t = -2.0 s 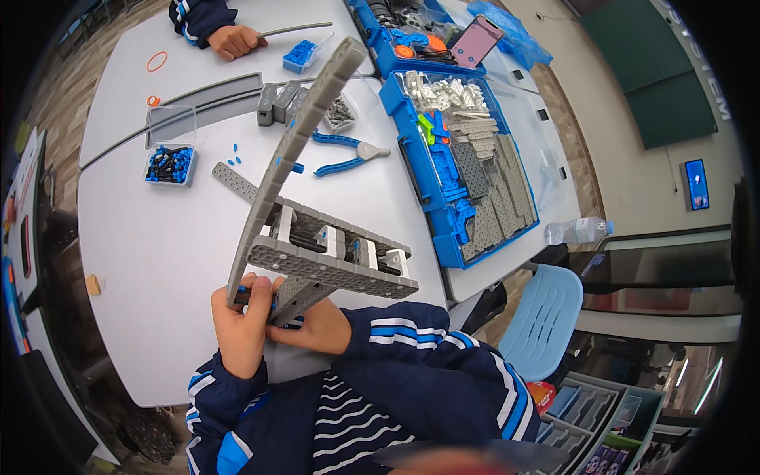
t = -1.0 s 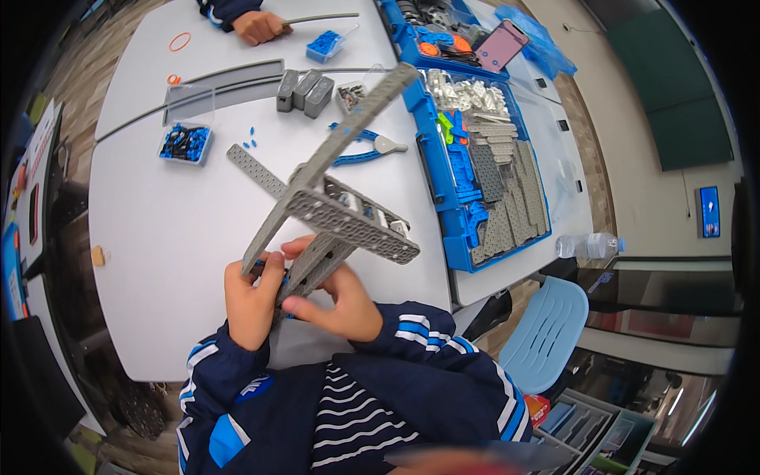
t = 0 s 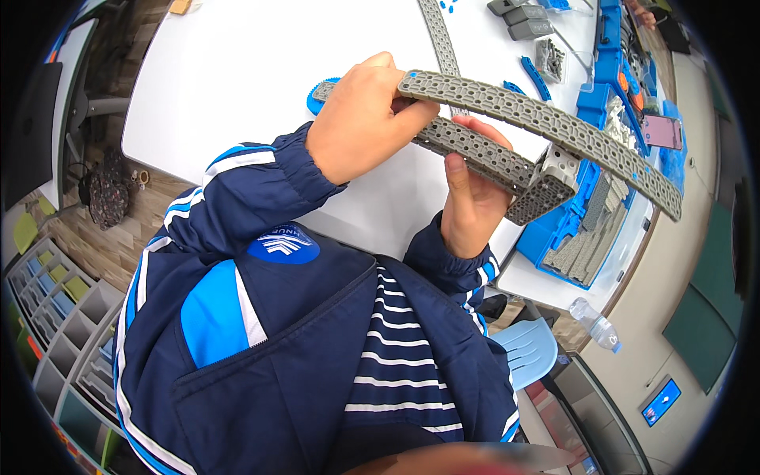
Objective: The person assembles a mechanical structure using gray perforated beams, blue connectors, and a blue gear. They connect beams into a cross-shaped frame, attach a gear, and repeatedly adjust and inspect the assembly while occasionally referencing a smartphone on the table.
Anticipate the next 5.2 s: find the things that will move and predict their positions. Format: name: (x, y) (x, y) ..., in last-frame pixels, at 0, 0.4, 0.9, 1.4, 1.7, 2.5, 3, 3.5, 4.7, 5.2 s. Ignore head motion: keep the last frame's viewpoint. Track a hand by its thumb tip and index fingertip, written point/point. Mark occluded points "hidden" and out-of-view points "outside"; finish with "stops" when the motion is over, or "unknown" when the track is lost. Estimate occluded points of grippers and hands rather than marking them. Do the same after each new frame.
gray perforated beam assembly with blue gear: (481, 148) (481, 150) (488, 154) (469, 143) (462, 142) (453, 135) (458, 134) (458, 136) (430, 98) (425, 86)
left hand: (423, 103)/(417, 89) (425, 109)/(419, 92) (442, 116)/(432, 107) (430, 115)/(418, 115) (424, 112)/(409, 113) (421, 116)/(429, 113) (425, 113)/(429, 111) (424, 113)/(430, 112) (387, 72)/(383, 85) (383, 62)/(367, 85)
right hand: (446, 155)/(477, 122) (445, 156)/(472, 122) (440, 155)/(465, 122) (429, 152)/(424, 131) (425, 150)/(413, 133) (417, 154)/(417, 131) (422, 152)/(429, 125) (420, 153)/(428, 126) (647, 146)/(664, 147) (651, 131)/(670, 135)

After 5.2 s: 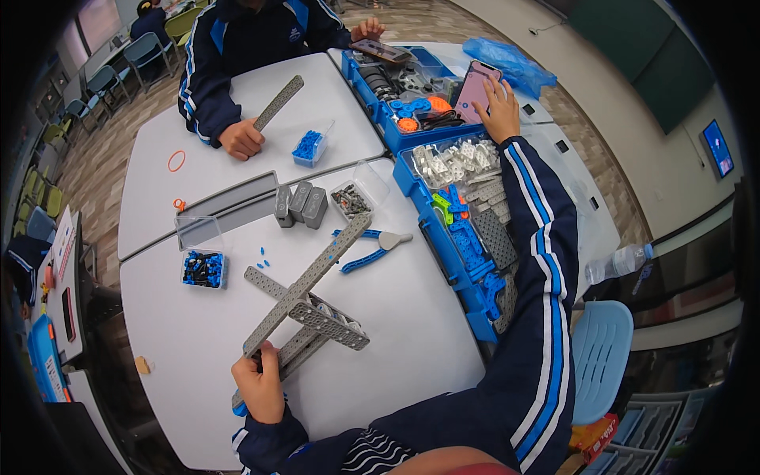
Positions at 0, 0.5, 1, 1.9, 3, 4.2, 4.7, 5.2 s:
gray perforated beam assembly with blue gear: (303, 327) (310, 327) (311, 331) (314, 332) stops

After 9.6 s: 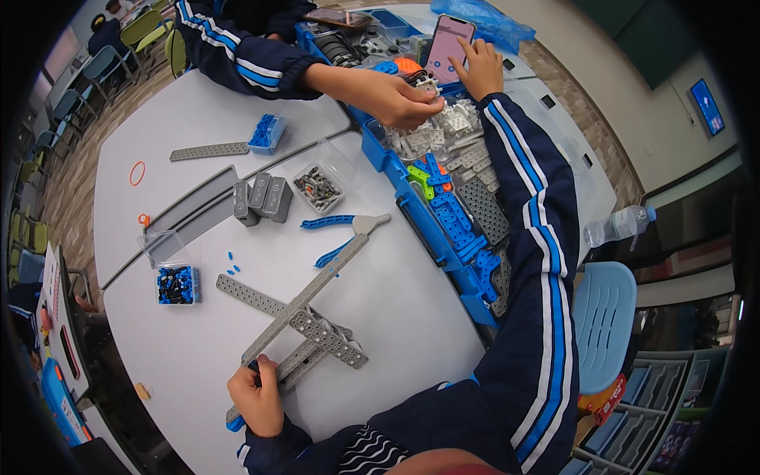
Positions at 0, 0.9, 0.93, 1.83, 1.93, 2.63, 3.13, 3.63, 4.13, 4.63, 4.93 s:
gray perforated beam assembly with blue gear: (298, 336) (298, 340) (298, 340) (306, 371) (310, 378) (317, 385) (316, 375) (316, 369) (316, 368) (324, 369) (326, 378)
black standoff rod with blue tip: hidden hidden hidden hidden hidden hidden (266, 407) (268, 410) (268, 410) (276, 415) (280, 418)
left hand: (262, 357)/(272, 373) (262, 361)/(271, 376) (263, 361)/(272, 377) (285, 367)/(276, 375) (298, 380)/(279, 387) (296, 393)/(278, 382) (277, 378)/(280, 365) (283, 376)/(278, 367) (285, 376)/(282, 367) (299, 386)/(290, 358) (303, 389)/(297, 362)
right hand: (451, 56)/(460, 37) (457, 57)/(466, 43) (458, 56)/(468, 43) (353, 361)/(313, 336) (367, 364)/(326, 340) (382, 375)/(339, 351) (380, 365)/(338, 333) (379, 345)/(343, 317) (393, 391)/(392, 386) (309, 389)/(300, 385) (319, 396)/(304, 390)

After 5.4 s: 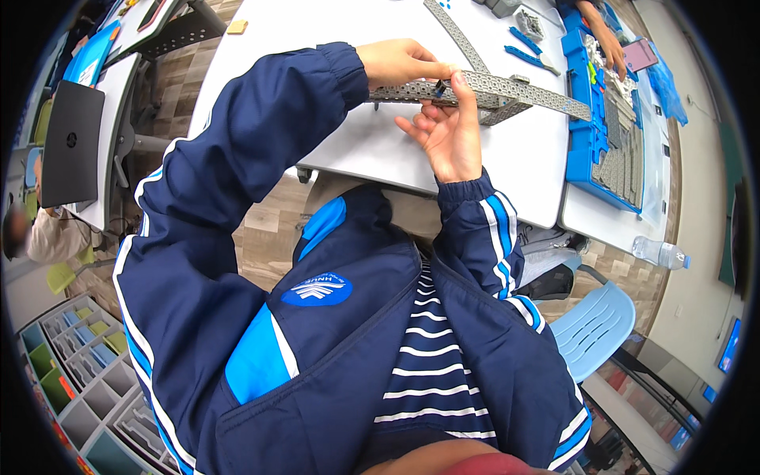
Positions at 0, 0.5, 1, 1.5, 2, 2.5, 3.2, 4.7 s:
gray perforated beam assembly with blue gear: (469, 93) (470, 69) (423, 89) (427, 115) (252, 76) (383, 83) (396, 90) (428, 98)
black standoff rod with blue tip: (375, 106) (387, 119) (401, 147) (413, 173) (571, 184) (439, 95) (423, 121) (455, 133)
small blue connector: hidden hidden hidden hidden hidden (453, 97) (432, 121) (472, 118)
left hand: (451, 74)/(439, 76) (441, 16)/(464, 43) (413, 112)/(423, 98) (407, 154)/(412, 178) (249, 117)/(291, 115) (338, 153)/(395, 160) (352, 140)/(395, 186) (405, 158)/(417, 187)
right hand: (460, 77)/(429, 82) (466, 112)/(444, 99) (417, 143)/(419, 134) (412, 181)/(416, 175) (563, 186)/(569, 178) (441, 97)/(444, 84) (424, 130)/(428, 114) (480, 120)/(468, 96)

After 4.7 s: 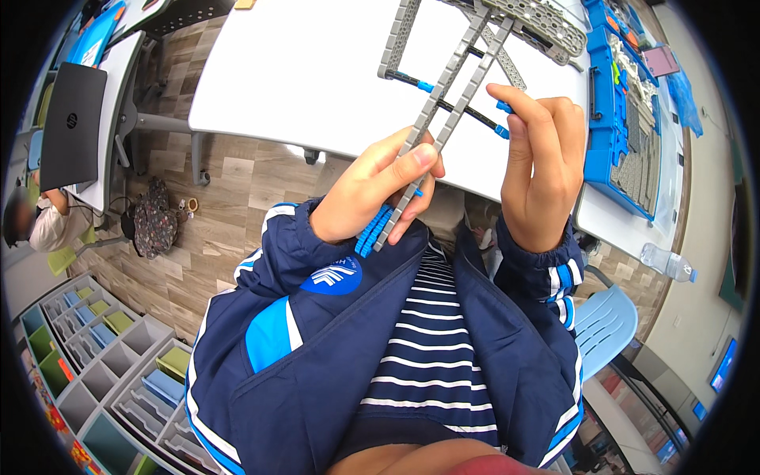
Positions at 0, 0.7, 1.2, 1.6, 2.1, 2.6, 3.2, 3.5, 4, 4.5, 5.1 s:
gray perforated beam assembly with blue gear: (457, 81) (449, 82) (417, 70) (385, 59) (393, 61) (416, 74) (433, 88) (420, 84) (431, 83) (454, 95) (467, 94)
black standoff rod with blue tip: (484, 121) (486, 121) (461, 88) (428, 66) (432, 69) (449, 87) (460, 110) (449, 100) (476, 109) (489, 135) (495, 136)
small blue connector: (505, 107) (517, 114) (439, 162) (431, 148) (406, 151) (415, 158) (419, 166) (430, 171) (453, 97) (467, 122) (482, 127)
left hand: (429, 144)/(438, 176) (413, 134)/(438, 178) (392, 116)/(428, 153) (371, 100)/(408, 131) (386, 102)/(415, 132) (406, 113)/(423, 141) (418, 128)/(428, 156) (404, 118)/(419, 151) (414, 128)/(430, 160) (430, 153)/(437, 175) (446, 167)/(442, 150)
right hand: (513, 109)/(503, 83) (517, 122)/(530, 110) (447, 173)/(446, 153) (441, 158)/(440, 141) (422, 158)/(423, 143) (416, 166)/(418, 155) (422, 170)/(420, 165) (431, 174)/(430, 163) (452, 106)/(461, 92) (461, 128)/(474, 109) (477, 129)/(489, 121)

